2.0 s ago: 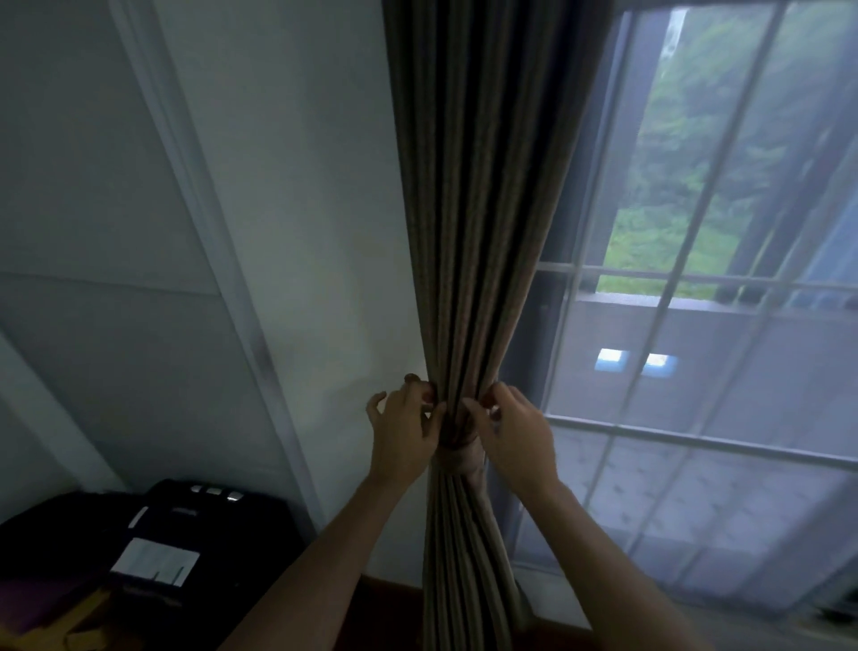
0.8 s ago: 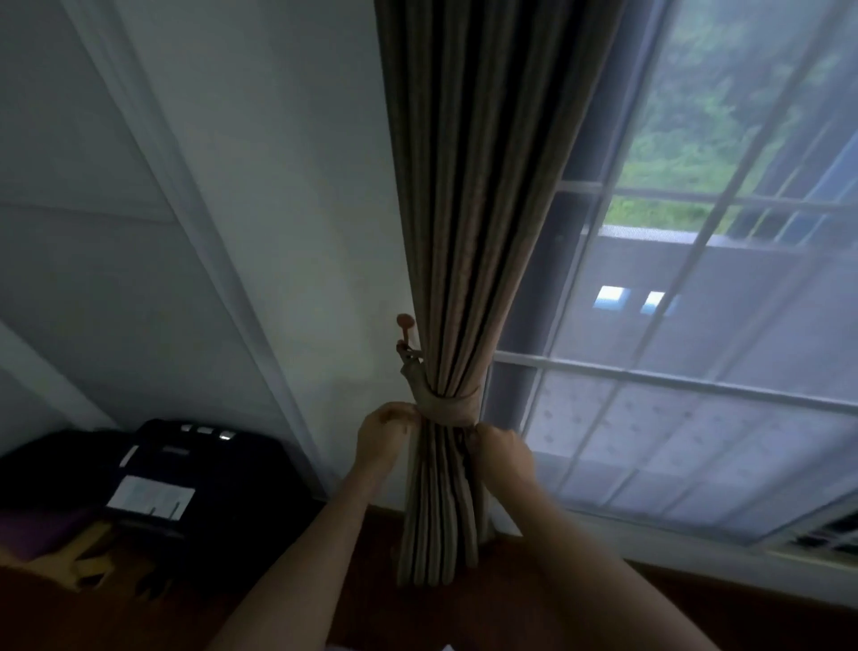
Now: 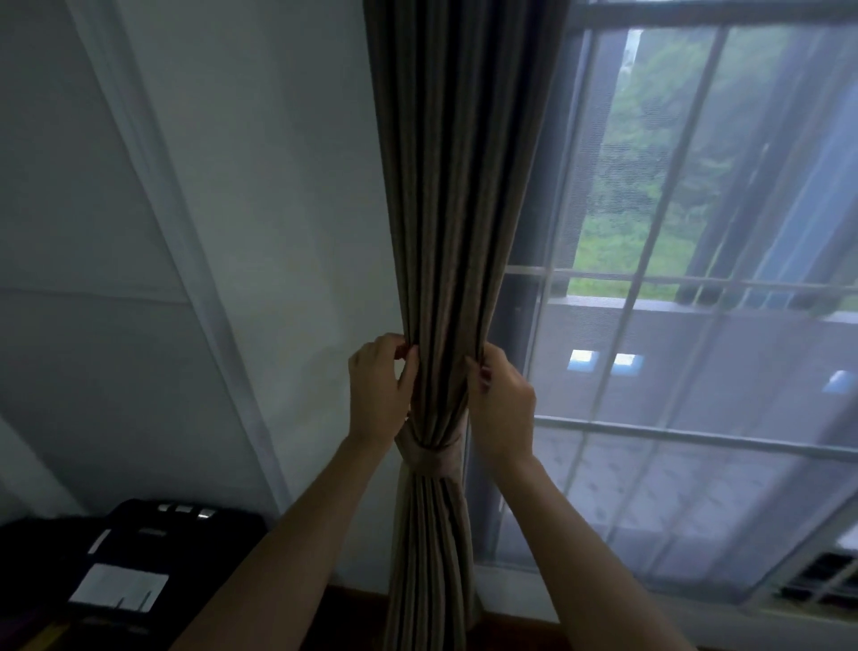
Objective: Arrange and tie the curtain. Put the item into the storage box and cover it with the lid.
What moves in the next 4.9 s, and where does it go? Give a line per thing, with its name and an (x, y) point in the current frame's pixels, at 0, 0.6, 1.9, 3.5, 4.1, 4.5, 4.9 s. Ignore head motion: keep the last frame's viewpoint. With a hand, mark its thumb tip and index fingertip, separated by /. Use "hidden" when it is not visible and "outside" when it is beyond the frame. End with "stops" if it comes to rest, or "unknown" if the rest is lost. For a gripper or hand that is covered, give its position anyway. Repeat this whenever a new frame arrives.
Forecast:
brown pleated curtain: (448, 289) (476, 301) outside stops
left hand: (408, 348)/(410, 357) (410, 359)/(408, 367) outside outside outside outside unknown
right hand: (479, 363)/(471, 359) (509, 381)/(498, 381) outside outside outside outside outside

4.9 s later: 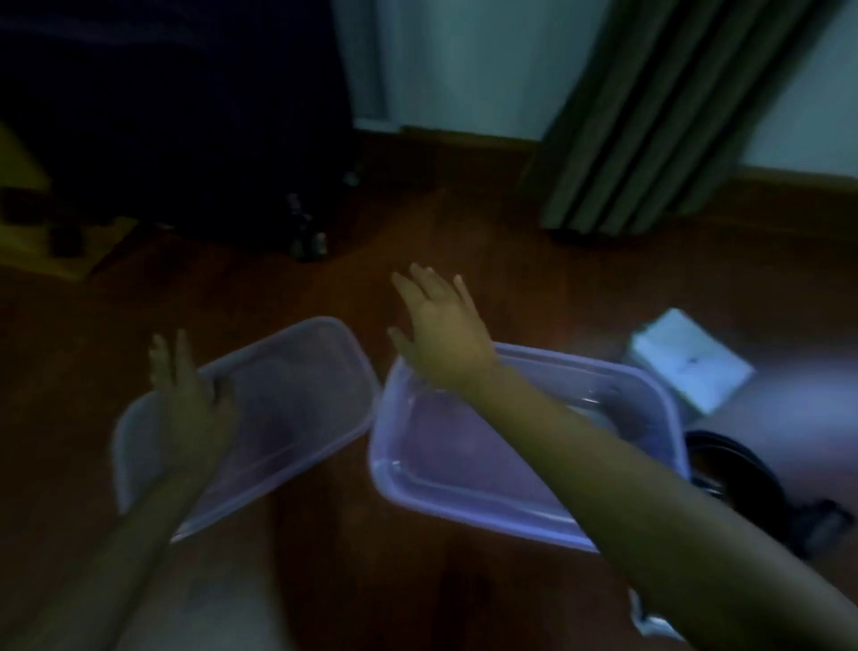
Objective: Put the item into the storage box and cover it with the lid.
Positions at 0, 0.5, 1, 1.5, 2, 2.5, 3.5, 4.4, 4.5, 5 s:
small white cardboard box: (689, 364) (690, 366) (703, 322) (542, 433) (464, 411) (455, 409) stops
coiled black belt: (737, 483) (737, 483) (737, 483) (737, 483) (737, 483) (737, 483) (747, 394) (575, 439) (579, 443) (567, 446)
small black cylindrical device: (821, 525) (821, 525) (821, 525) (821, 525) (821, 525) (821, 525) (824, 449) (699, 438) (686, 439) (602, 428)
right hand: (394, 325)/(398, 268) (740, 379)/(777, 390) (741, 345)/(737, 330) (585, 446)/(573, 439) (494, 409)/(497, 399) (839, 509)/outside (815, 444)/(851, 424) (690, 437)/(706, 396) (677, 437)/(691, 395) (596, 427)/(608, 391)

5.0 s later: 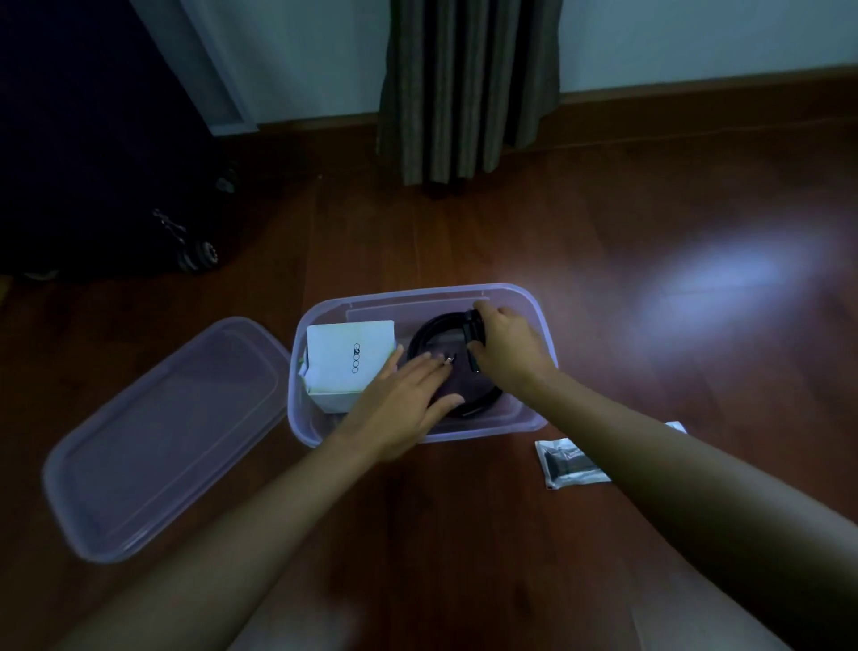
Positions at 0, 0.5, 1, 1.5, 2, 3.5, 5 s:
translucent plastic lid: (168, 436) (168, 436) (168, 436) (168, 436) (168, 436) (175, 431) (414, 351)
small black cylindrical device: (475, 338) (468, 361) (475, 364) (475, 364) hidden hidden hidden
watch strap in clear packet: (579, 460) (579, 460) (601, 460) (634, 337) (452, 364) (468, 360) (468, 360)
left hand: (460, 393)/(451, 359) (450, 384)/(432, 346) (534, 422)/(532, 376) (454, 368)/(433, 314) (356, 374)/(324, 330) (128, 484)/(44, 507) (306, 360)/(287, 328)
right hand: (475, 341)/(479, 308) (475, 335)/(480, 317) (621, 477)/(614, 428) (623, 347)/(634, 348) (462, 376)/(459, 344) (221, 369)/(265, 325) (503, 341)/(541, 309)

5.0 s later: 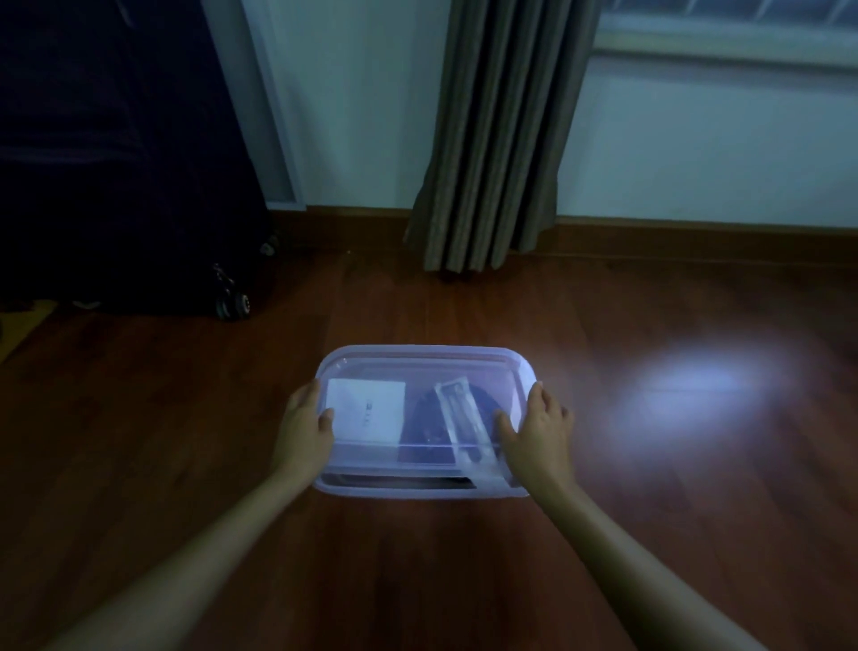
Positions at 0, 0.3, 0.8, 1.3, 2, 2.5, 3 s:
translucent plastic lid: (424, 409) (427, 411) (427, 422) (424, 408) (347, 297) (342, 264) (349, 234)
translucent purple storage box: (424, 432) (424, 432) (424, 432) (427, 419) (352, 312) (342, 283) (350, 250)
left hand: (327, 407)/(313, 377) (329, 409)/(317, 379) (331, 421)/(315, 385) (367, 473)/(354, 426) (308, 343)/(301, 305) (293, 312)/(287, 280) (303, 270)/(299, 241)
right hand: (501, 410)/(534, 387) (506, 419)/(534, 400) (517, 433)/(538, 405) (479, 488)/(524, 391) (404, 346)/(428, 289) (386, 311)/(407, 265) (385, 280)/(410, 243)

